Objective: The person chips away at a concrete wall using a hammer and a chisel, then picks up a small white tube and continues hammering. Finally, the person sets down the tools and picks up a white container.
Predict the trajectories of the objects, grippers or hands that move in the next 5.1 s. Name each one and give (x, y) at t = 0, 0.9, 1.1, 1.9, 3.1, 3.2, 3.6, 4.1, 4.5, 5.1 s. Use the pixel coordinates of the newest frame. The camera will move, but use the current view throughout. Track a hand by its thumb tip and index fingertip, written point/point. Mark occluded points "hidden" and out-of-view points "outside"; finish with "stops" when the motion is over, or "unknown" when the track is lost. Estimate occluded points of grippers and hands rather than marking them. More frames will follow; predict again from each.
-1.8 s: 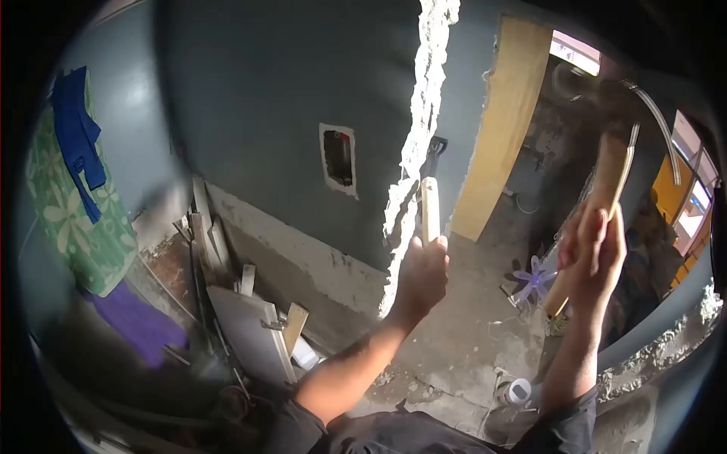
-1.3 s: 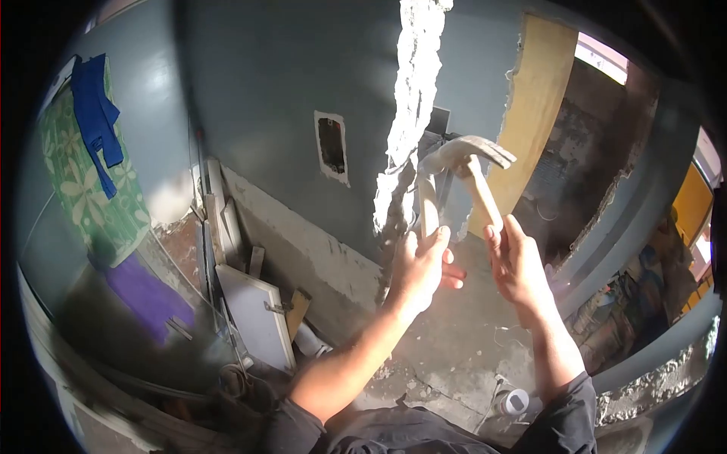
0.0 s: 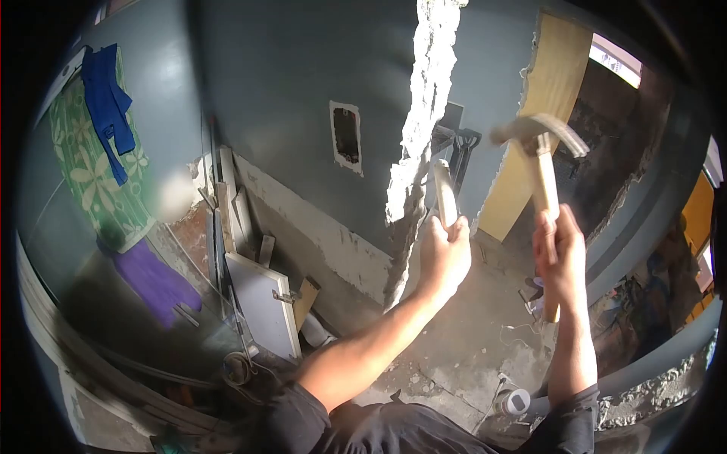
claw hammer with wooden handle: (545, 182) (563, 165) (624, 167) (564, 158) (535, 168) (606, 138) (480, 199) (484, 368) (476, 373) (466, 380)
white tube chisel with nail tip: (446, 199) (445, 196) (445, 198) (443, 195) (445, 196) (445, 197) (433, 244) hidden hidden hidden
left hand: (462, 220)/(454, 233) (462, 216)/(454, 230) (463, 212)/(456, 224) (462, 215)/(453, 227) (466, 215)/(457, 226) (466, 213)/(458, 224) (450, 255)/(444, 262) (329, 386)/(325, 390) (328, 402)/(324, 407) (346, 388)/(341, 393)
right hand: (543, 214)/(547, 230) (559, 196)/(561, 212) (613, 172)/(601, 181) (557, 187)/(554, 203) (539, 205)/(550, 219) (585, 168)/(580, 188) (493, 237)/(505, 241) (474, 381)/(476, 380) (461, 439)/(465, 446) (463, 402)/(469, 406)

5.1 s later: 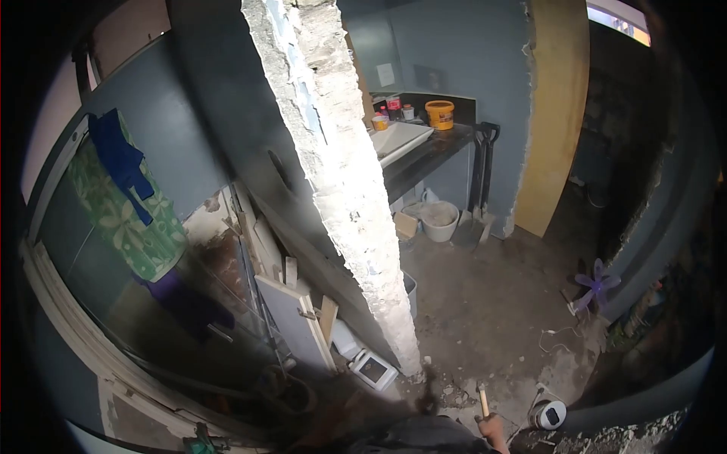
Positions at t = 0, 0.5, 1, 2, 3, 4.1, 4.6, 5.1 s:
claw hammer with wooden handle: (483, 400) (454, 381) (428, 354) (392, 331) (382, 319) (338, 429) (344, 442) (394, 351)
white tube chisel with nail tip: hidden (334, 345) (350, 262) (349, 259) (330, 253) (342, 255) (342, 256) (346, 251)
left hand: (352, 403)/(348, 408) (333, 361)/(327, 355) (332, 284)/(331, 292) (333, 279)/(332, 290) (317, 277)/(322, 287) (329, 279)/(327, 293) (328, 279)/(327, 292) (333, 277)/(332, 285)
right hand: (476, 422)/(483, 426) (447, 401)/(452, 407) (398, 376)/(399, 372) (356, 355)/(369, 346) (354, 351)/(362, 352) (300, 414)/(334, 379) (311, 430)/(340, 381) (354, 378)/(369, 358)

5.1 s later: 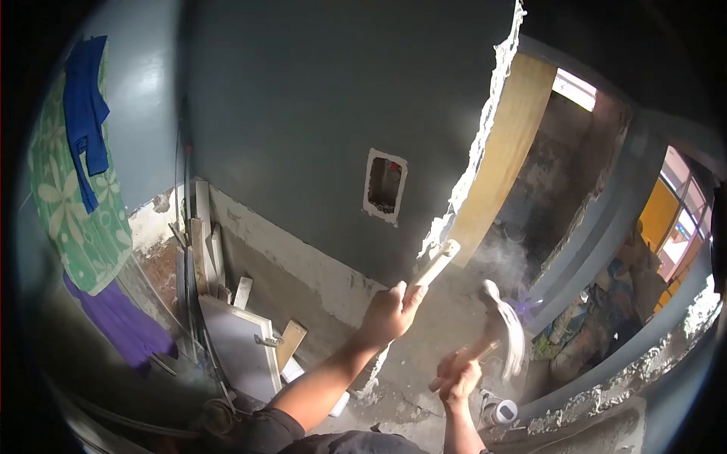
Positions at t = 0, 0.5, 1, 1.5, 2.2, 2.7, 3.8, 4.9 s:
claw hammer with wooden handle: (491, 338) (451, 420) (449, 370) (420, 383) (387, 433) (398, 359) (381, 432) (418, 352)
white tube chisel with nail tip: (433, 268) (365, 374) (405, 303) (395, 293) (391, 291) (389, 291) (390, 293) (398, 293)
left hand: (421, 291)/(409, 300) (360, 385)/(347, 383) (392, 315)/(387, 305) (382, 303)/(380, 297) (378, 299)/(379, 295) (377, 300)/(377, 299) (384, 300)/(377, 301) (392, 304)/(371, 305)
right hand: (469, 370)/(452, 357) (438, 410)/(439, 411) (425, 388)/(419, 390) (392, 390)/(394, 381) (371, 383)/(377, 383) (378, 362)/(382, 367) (370, 391)/(376, 382) (388, 369)/(388, 367)

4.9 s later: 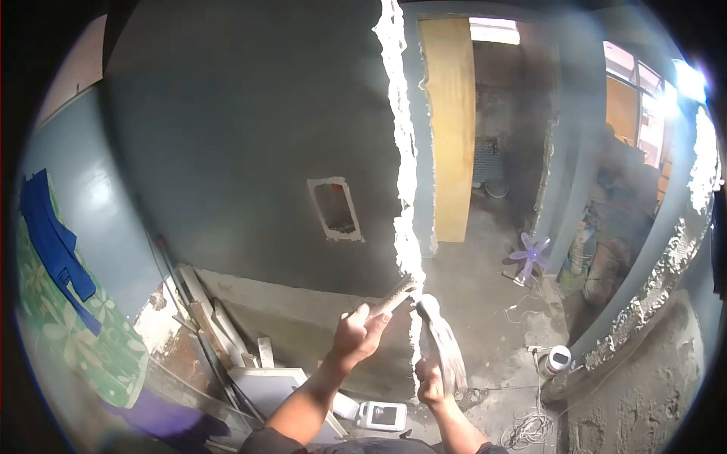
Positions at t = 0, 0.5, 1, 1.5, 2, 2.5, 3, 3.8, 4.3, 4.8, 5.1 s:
claw hammer with wooden handle: (440, 346) (468, 376) (481, 385) (435, 327) (463, 362) (451, 375) (462, 380) (477, 419) (434, 344) (435, 342) (463, 392)
white tube chisel with nail tip: (392, 302) (390, 302) (398, 294) (395, 297) (391, 295) (385, 296) (387, 293) (386, 290) (385, 289) (382, 285) (386, 302)
left hand: (390, 315)/(373, 323) (389, 313)/(374, 322) (391, 310)/(380, 315) (397, 312)/(382, 313) (390, 306)/(371, 318) (387, 306)/(368, 319) (393, 304)/(374, 316) (383, 304)/(357, 309) (381, 304)/(363, 304) (380, 299)/(362, 299) (383, 319)/(368, 313)
right hand: (417, 373)/(417, 371) (439, 387)/(431, 376) (460, 388)/(442, 373) (428, 352)/(427, 344) (427, 364)/(429, 362) (439, 362)/(448, 353) (459, 379)/(465, 358) (439, 382)/(440, 383) (423, 353)/(426, 349) (422, 359)/(425, 346) (435, 377)/(444, 371)

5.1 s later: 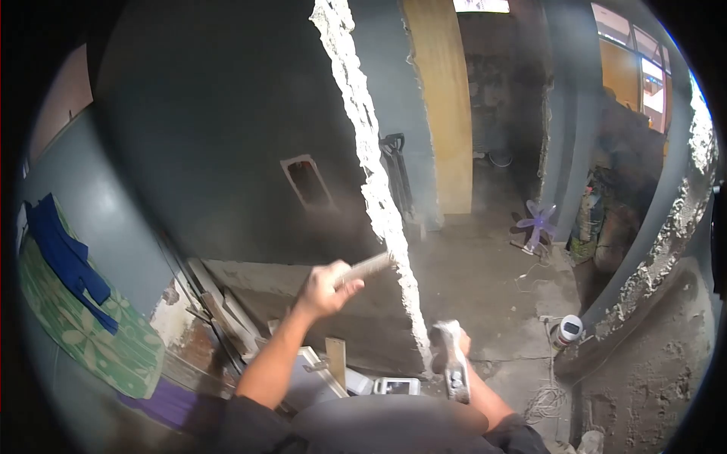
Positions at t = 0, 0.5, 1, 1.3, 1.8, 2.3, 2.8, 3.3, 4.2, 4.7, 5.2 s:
claw hammer with wooden handle: (454, 361) (505, 366) (486, 348) (487, 368) (458, 353) (412, 392) (396, 303) (390, 309) (387, 313) (383, 306) (384, 289)
white tube chisel with nail tip: (365, 269) (398, 395) (384, 330) (361, 293) (351, 257) (345, 252) (344, 251) (347, 246) (346, 245) (348, 244) (353, 243)
left hand: (362, 285)/(349, 280) (400, 405)/(391, 395) (392, 346)/(382, 338) (373, 307)/(363, 308) (354, 269)/(345, 253) (346, 263)/(336, 258) (342, 257)/(331, 261) (339, 255)/(329, 259) (337, 253)/(330, 254) (337, 256)/(332, 255) (344, 254)/(336, 254)
right hand: (425, 345)/(434, 339) (500, 383)/(507, 383) (499, 360)/(507, 358) (497, 381)/(505, 378) (450, 374)/(460, 378) (389, 346)/(387, 360) (373, 317)/(376, 314) (367, 324)/(371, 322) (364, 325)/(364, 336) (370, 333)/(373, 327) (366, 324)/(371, 325)

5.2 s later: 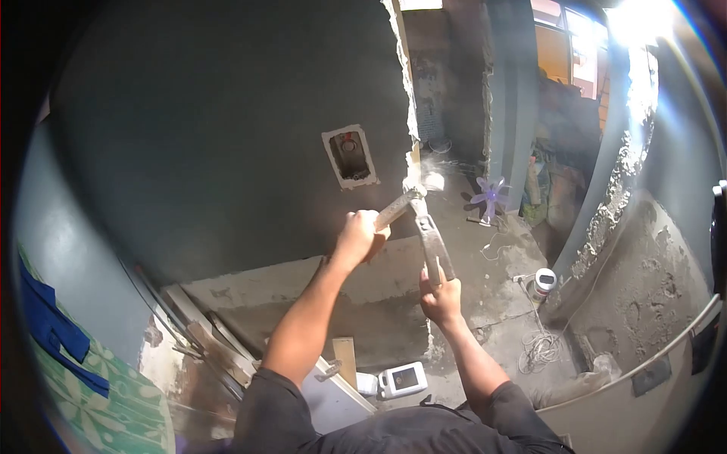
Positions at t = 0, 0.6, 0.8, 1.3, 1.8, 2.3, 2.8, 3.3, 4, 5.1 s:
claw hammer with wooden handle: (432, 247) (468, 323) (492, 312) (498, 303) (433, 245) (455, 236) (504, 308) (504, 260) (491, 240) (492, 284)
white tube chisel with nail tip: (393, 211) (402, 210) (405, 207) (402, 208) (392, 212) (400, 201) (404, 246) (412, 242) (418, 241) (414, 224)
left hand: (386, 223)/(374, 227) (400, 225)/(382, 230) (401, 222)/(385, 226) (399, 222)/(386, 226) (390, 220)/(378, 222) (387, 217)/(376, 220) (405, 265)/(392, 256) (422, 253)/(406, 250) (429, 247)/(421, 250) (415, 236)/(401, 229)
right hand: (423, 285)/(427, 285) (433, 303)/(438, 316) (448, 288)/(449, 300) (450, 269)/(447, 285) (422, 261)/(428, 270) (429, 261)/(434, 274) (493, 321)/(493, 328) (501, 280)/(507, 284) (501, 255)/(506, 256) (481, 318)/(479, 302)

